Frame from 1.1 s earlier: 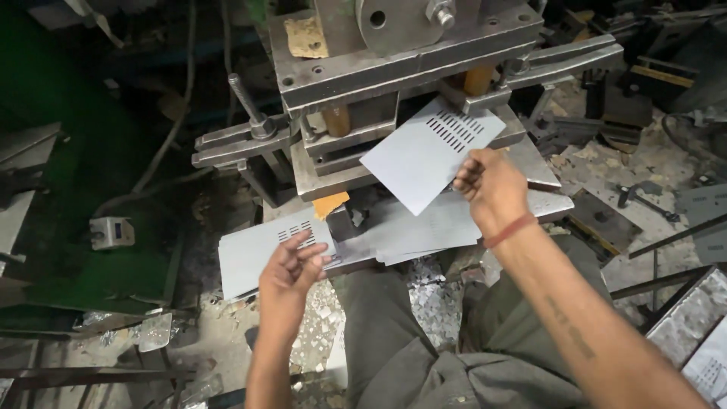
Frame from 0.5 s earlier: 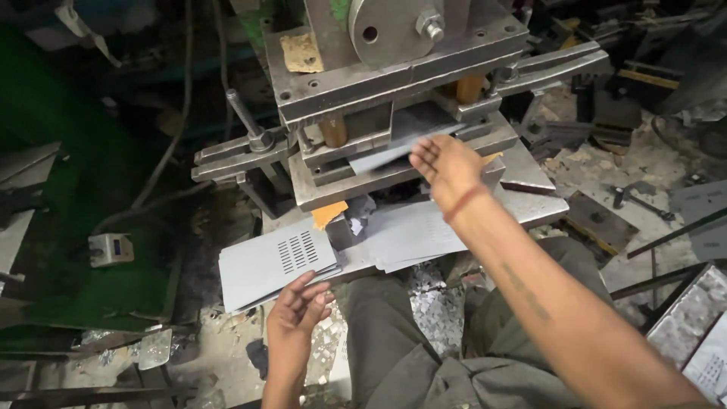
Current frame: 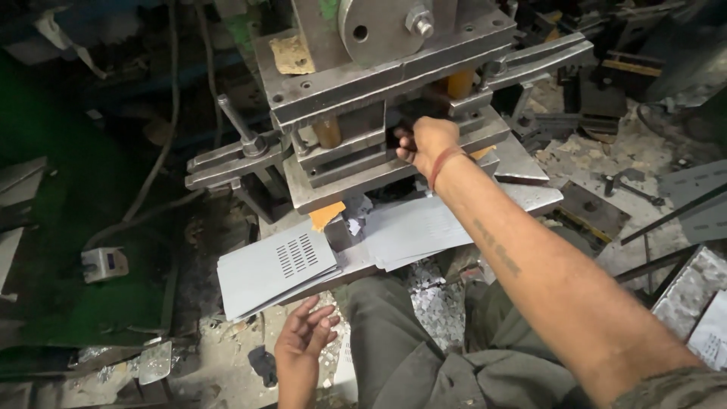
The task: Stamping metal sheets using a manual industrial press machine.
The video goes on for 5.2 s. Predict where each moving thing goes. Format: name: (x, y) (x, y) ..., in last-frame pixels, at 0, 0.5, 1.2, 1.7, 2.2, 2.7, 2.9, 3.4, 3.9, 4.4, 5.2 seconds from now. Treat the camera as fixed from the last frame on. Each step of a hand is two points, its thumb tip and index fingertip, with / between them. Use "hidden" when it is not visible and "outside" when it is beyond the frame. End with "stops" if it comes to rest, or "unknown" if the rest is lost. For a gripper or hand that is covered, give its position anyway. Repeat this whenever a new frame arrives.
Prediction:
slotted grey metal sheet: (409, 119) (404, 117) (401, 127) (411, 173) (414, 227) (414, 227) (414, 227) (414, 227) (414, 227) hidden hidden
slotted grey metal sheet: (276, 268) (276, 268) (284, 257) (269, 317) (399, 276) (422, 119) (418, 109) (406, 119) (411, 117) (425, 218) (425, 218)
slotted grey metal sheet: hidden hidden hidden (294, 253) (294, 253) (294, 253) (294, 253) (294, 253) (281, 252) (331, 271) (410, 119)
left hand: (326, 325)/(316, 301) (317, 318)/(309, 293) (299, 292)/(276, 237) (245, 307)/(245, 298) (374, 261)/(372, 243) (335, 284)/(327, 258) (336, 293)/(330, 270) (297, 276)/(287, 249) (286, 297)/(257, 237) (298, 277)/(294, 262) (326, 280)/(317, 251)
right hand: (420, 132)/(407, 126) (419, 129)/(405, 126) (421, 128)/(405, 131) (449, 191)/(436, 189) (426, 285)/(419, 287) (428, 131)/(419, 126) (427, 123)/(417, 119) (418, 130)/(403, 127) (419, 126)/(402, 134) (448, 242)/(450, 263) (418, 131)/(413, 124)

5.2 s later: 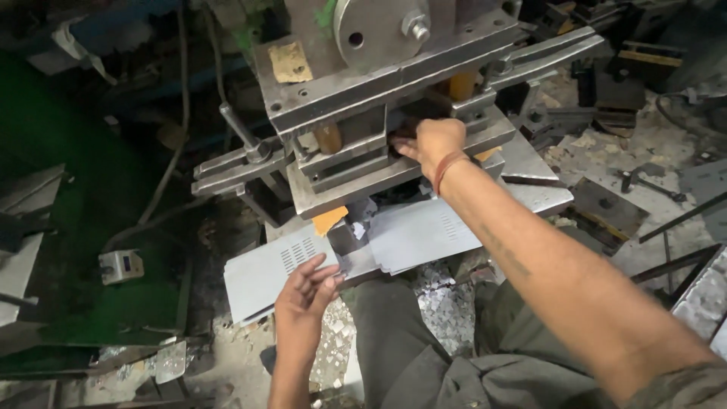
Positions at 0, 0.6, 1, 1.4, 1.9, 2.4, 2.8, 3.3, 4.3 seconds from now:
slotted grey metal sheet: (411, 123) (416, 111) (410, 118) (408, 125) (433, 203) (417, 233) stops
slotted grey metal sheet: (275, 272) (275, 272) (275, 272) (288, 264) (277, 293) (390, 266) (411, 140) (399, 117) (410, 121)
slotted grey metal sheet: hidden hidden hidden hidden (268, 268) (268, 268) (268, 268) (268, 268) (295, 258)
left hand: (331, 286)/(321, 257) (342, 290)/(337, 265) (280, 279)/(273, 251) (291, 298)/(274, 245) (245, 296)/(242, 283) (360, 264)/(356, 240) (322, 278)/(316, 252) (323, 304)/(316, 281) (287, 290)/(267, 237)
right hand: (421, 133)/(416, 126) (418, 128)/(403, 128) (416, 132)/(403, 128) (424, 129)/(405, 133) (465, 231)/(452, 226) (428, 273)/(421, 279) (435, 142)/(427, 144) (420, 128)/(408, 123) (416, 128)/(401, 126)

